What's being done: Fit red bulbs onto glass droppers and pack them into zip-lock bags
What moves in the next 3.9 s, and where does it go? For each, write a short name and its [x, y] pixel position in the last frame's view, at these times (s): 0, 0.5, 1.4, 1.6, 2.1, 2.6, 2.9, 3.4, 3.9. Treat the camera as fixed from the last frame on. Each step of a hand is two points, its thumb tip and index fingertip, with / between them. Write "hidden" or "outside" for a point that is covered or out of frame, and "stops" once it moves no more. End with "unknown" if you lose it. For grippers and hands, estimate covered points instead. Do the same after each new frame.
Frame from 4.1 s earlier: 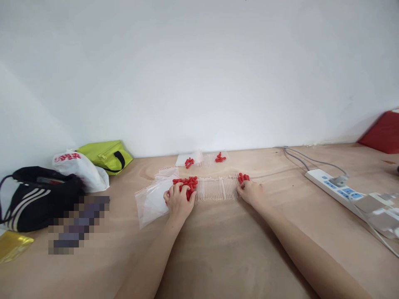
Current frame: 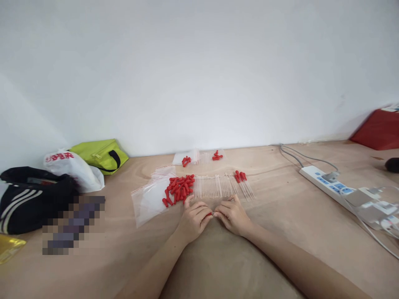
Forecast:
red rubber bulb: [209, 214] [222, 178] [234, 176] stops
glass dropper tube: [215, 214] [230, 187] [237, 183] [238, 184] [241, 187] stops
red rubber bulb: hidden hidden hidden hidden hidden [194, 179] [204, 212] stops
glass dropper tube: hidden hidden hidden hidden [214, 201] [213, 208] [219, 210] stops
left hand: [211, 213]/[213, 216] [202, 206]/[201, 195] [203, 208]/[205, 208] [198, 204]/[199, 203] [193, 177]/[191, 177] [196, 178]/[196, 179] [200, 213]/[202, 212] [206, 212]/[208, 212] [206, 211]/[210, 210]
right hand: [216, 212]/[216, 216] [234, 192]/[232, 191] [235, 183]/[236, 186] [235, 183]/[235, 188] [220, 202]/[225, 205] [220, 208]/[223, 209] [225, 210]/[228, 211] [222, 209]/[224, 211] [221, 208]/[222, 211]

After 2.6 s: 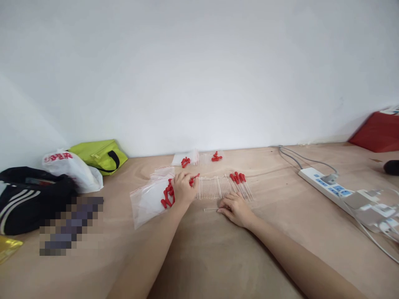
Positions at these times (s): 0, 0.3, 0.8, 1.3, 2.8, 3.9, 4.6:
red rubber bulb: [193, 180] [203, 213] [203, 214] [205, 211] [206, 216] [233, 177] [233, 177]
glass dropper tube: [212, 209] [217, 212] [216, 213] [215, 211] [214, 215] [240, 187] hidden
left hand: [195, 179]/[195, 181] [198, 215]/[201, 214] [205, 214]/[207, 214] [204, 212]/[208, 211] [208, 215]/[209, 218] [205, 214]/[207, 214] [195, 205]/[195, 206]
right hand: [219, 210]/[222, 210] [224, 211]/[227, 212] [221, 211]/[223, 212] [220, 210]/[221, 213] [215, 213]/[215, 218] [241, 184]/[242, 185] [238, 185]/[239, 188]

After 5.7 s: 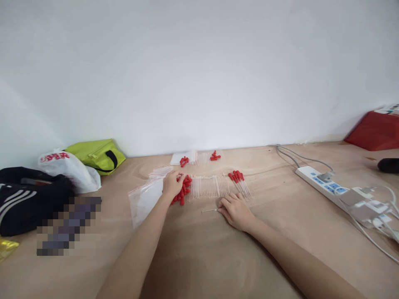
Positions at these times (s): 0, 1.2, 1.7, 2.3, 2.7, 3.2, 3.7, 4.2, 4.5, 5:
red rubber bulb: [181, 176] [199, 210] [203, 215] [203, 219] [203, 216] [226, 174] [232, 176] stops
glass dropper tube: [211, 210] [212, 208] [213, 212] [212, 216] [211, 215] [234, 184] hidden hidden hidden [237, 188]
left hand: [183, 175]/[184, 176] [200, 210]/[202, 212] [204, 216]/[207, 217] [207, 218]/[206, 223] [206, 217]/[206, 220] [197, 208]/[197, 194] [199, 210]/[202, 201] [199, 210]/[202, 205] [199, 210]/[200, 207] [178, 195]/[174, 195]
right hand: [220, 209]/[221, 209] [219, 207]/[220, 210] [217, 209]/[219, 213] [217, 213]/[217, 219] [213, 212]/[214, 218] [233, 186]/[232, 187] [237, 184]/[238, 185] [230, 184]/[232, 187] [229, 186]/[232, 190] [226, 194]/[228, 197]

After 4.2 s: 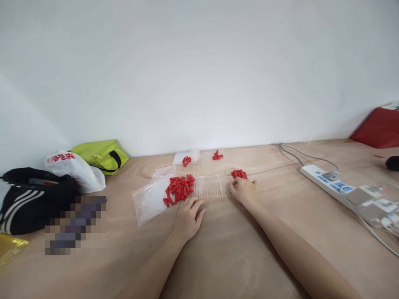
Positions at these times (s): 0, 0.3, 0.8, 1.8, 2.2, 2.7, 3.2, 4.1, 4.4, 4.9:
red rubber bulb: hidden hidden [173, 198] [208, 209] [207, 209] [208, 214] [209, 217] [227, 171] [233, 173] [228, 173]
glass dropper tube: hidden hidden [226, 194] [217, 206] [215, 209] [217, 212] [217, 216] [235, 182] [236, 180] [236, 184]
left hand: [202, 209]/[205, 204] [202, 208]/[203, 206] [181, 194]/[177, 194] [208, 211]/[210, 208] [207, 210]/[209, 211] [209, 213]/[211, 216] [211, 217]/[211, 221] [204, 210]/[206, 200] [205, 211]/[207, 203] [206, 211]/[208, 208]
right hand: [233, 183]/[235, 186] [232, 185]/[234, 189] [229, 193]/[231, 196] [222, 207]/[218, 208] [222, 209]/[215, 209] [222, 210]/[213, 209] [219, 213]/[215, 217] [236, 185]/[234, 185] [236, 181]/[235, 183] [234, 183]/[235, 187]

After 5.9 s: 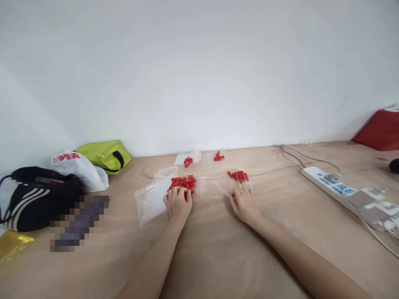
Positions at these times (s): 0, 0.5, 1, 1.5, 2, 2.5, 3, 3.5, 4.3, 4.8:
red rubber bulb: hidden [183, 197] [197, 212] [201, 212] [204, 210] [207, 214] [208, 216] [208, 218] [229, 173] [230, 175]
glass dropper tube: [226, 194] [218, 210] [218, 209] [218, 208] [216, 210] [217, 212] [216, 214] [215, 216] [235, 182] [234, 182]
left hand: [189, 191]/[187, 192] [187, 193]/[186, 195] [194, 215]/[202, 209] [203, 212]/[204, 213] [206, 212]/[208, 211] [208, 215]/[210, 218] [210, 216]/[209, 220] [211, 218]/[210, 222] [202, 211]/[205, 204] [203, 211]/[205, 207]
right hand: [230, 195]/[232, 199] [229, 207]/[231, 211] [223, 213]/[226, 207] [223, 206]/[224, 209] [221, 209]/[222, 212] [222, 209]/[223, 214] [222, 211]/[222, 217] [218, 212]/[219, 220] [237, 184]/[236, 188] [235, 184]/[242, 191]

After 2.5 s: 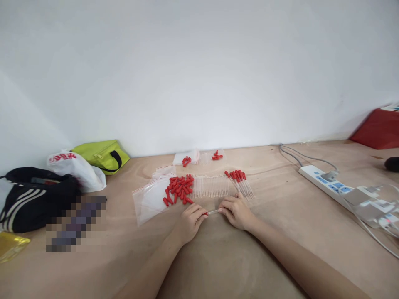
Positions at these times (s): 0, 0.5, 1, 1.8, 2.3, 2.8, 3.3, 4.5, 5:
red rubber bulb: [205, 213] [206, 215] [206, 217] [227, 172] stops
glass dropper tube: [215, 211] [214, 214] [213, 215] [233, 181] [232, 182] hidden hidden [235, 187] [235, 187]
red rubber bulb: hidden hidden hidden hidden hidden [187, 200] [188, 201] [204, 211] [206, 214]
glass dropper tube: hidden hidden hidden hidden hidden hidden [225, 184] [214, 209] [214, 211]
left hand: [206, 214]/[208, 217] [208, 216]/[207, 219] [209, 218]/[208, 222] [201, 210]/[204, 203] [201, 211]/[204, 207] [190, 200]/[188, 199] [191, 202]/[190, 202] [206, 211]/[207, 210] [208, 214]/[207, 218]
right hand: [220, 208]/[221, 213] [220, 210]/[220, 217] [216, 211]/[217, 219] [235, 183]/[235, 187] [233, 184]/[240, 190] [229, 188]/[231, 192] [229, 186]/[230, 190] [223, 209]/[216, 209] [225, 210]/[215, 209]

